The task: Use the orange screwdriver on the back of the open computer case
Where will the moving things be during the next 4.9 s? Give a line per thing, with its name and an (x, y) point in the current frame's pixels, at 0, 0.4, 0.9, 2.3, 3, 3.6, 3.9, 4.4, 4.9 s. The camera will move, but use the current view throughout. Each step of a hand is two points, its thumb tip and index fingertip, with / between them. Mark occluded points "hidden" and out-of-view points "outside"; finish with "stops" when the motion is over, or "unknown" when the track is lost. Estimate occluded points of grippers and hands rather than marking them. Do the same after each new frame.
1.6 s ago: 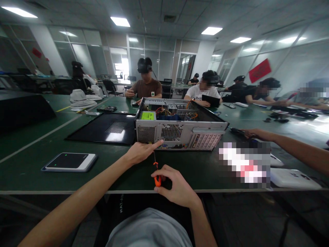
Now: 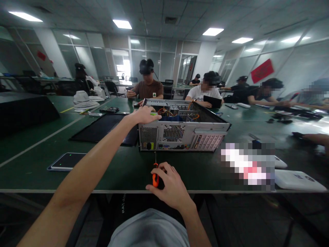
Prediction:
orange and black screwdriver: (156, 172) (156, 170) (154, 171) (156, 170) (155, 170) (156, 168) (155, 169) (158, 171) (159, 165)
right hand: (147, 187)/(151, 175) (145, 187)/(148, 169) (149, 188)/(150, 176) (150, 179)/(159, 176) (148, 186)/(151, 170) (152, 180)/(149, 171) (148, 185)/(151, 171) (157, 177)/(153, 168) (160, 172)/(154, 168)

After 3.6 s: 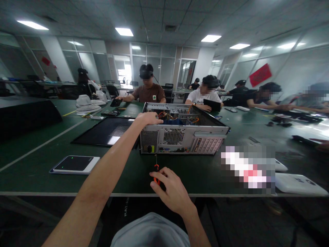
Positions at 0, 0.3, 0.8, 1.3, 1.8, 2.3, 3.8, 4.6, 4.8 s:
orange and black screwdriver: (156, 171) (155, 172) (158, 174) (159, 168) (160, 173) (163, 169) (163, 149) (162, 146) (159, 148)
right hand: (152, 183)/(149, 174) (148, 188)/(152, 174) (157, 180)/(154, 170) (160, 175)/(154, 171) (153, 177)/(156, 171) (163, 170)/(158, 169) (158, 150)/(158, 150) (159, 152)/(164, 148) (154, 156)/(161, 152)

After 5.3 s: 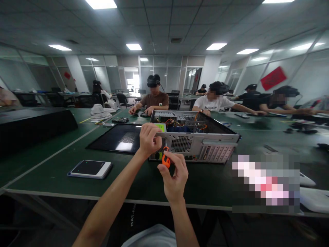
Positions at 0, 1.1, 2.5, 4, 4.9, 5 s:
orange and black screwdriver: (166, 155) (170, 154) (174, 154) (168, 157) (169, 155) (168, 158)
left hand: (157, 135)/(161, 133) (168, 138)/(176, 132) stops
right hand: (159, 164)/(164, 153) (170, 164)/(171, 155) (177, 167)/(182, 154) (165, 166)/(166, 159) (163, 167)/(164, 160) (163, 167)/(171, 157)

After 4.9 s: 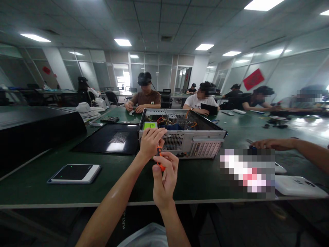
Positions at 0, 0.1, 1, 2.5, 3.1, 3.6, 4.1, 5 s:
orange and black screwdriver: (160, 154) (159, 156) (158, 158) (170, 157) (183, 153) (181, 147) (150, 160) (140, 164)
left hand: (159, 137)/(168, 131) (159, 137)/(167, 131) (157, 133)/(161, 129) (154, 127)/(149, 134) (150, 126)/(145, 133) (177, 153)/(171, 157) (183, 171)/(174, 170) (182, 170)/(184, 161)
right hand: (155, 166)/(155, 158) (154, 165)/(162, 156) (152, 167)/(159, 156) (181, 166)/(180, 161) (189, 163)/(193, 158) (175, 160)/(188, 156) (150, 164)/(151, 159) (143, 168)/(138, 165)

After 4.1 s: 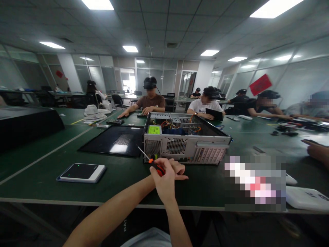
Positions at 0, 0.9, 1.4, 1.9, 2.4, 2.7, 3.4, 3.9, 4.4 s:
orange and black screwdriver: (153, 163) (144, 167) (144, 167) (144, 167) (145, 167) (145, 167) (146, 168) (145, 168) (156, 164)
left hand: (186, 176)/(177, 175) (185, 175)/(187, 166) (183, 172)/(189, 160) (179, 169)/(189, 169) (180, 171)/(190, 173) (181, 172)/(188, 174) (178, 172)/(183, 172) (181, 175)/(188, 175) (175, 164)/(179, 163)
right hand: (154, 167)/(155, 162) (146, 171)/(142, 167) (146, 171)/(143, 167) (146, 171)/(143, 167) (147, 171)/(144, 167) (147, 171)/(144, 168) (147, 171)/(145, 167) (147, 172)/(144, 168) (157, 168)/(160, 159)

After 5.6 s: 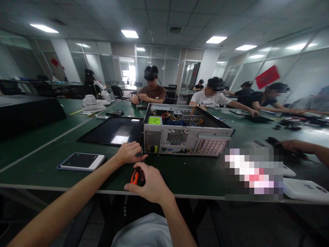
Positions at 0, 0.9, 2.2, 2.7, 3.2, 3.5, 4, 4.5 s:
left hand: (147, 154)/(138, 153) (146, 149)/(145, 150) (148, 151)/(159, 144) stops
right hand: (124, 189)/(133, 168) (127, 187)/(135, 170) (123, 188)/(127, 174) (123, 192)/(127, 179) (126, 186)/(127, 168) (122, 194)/(128, 176) (129, 185)/(130, 169) (126, 183)/(133, 166)

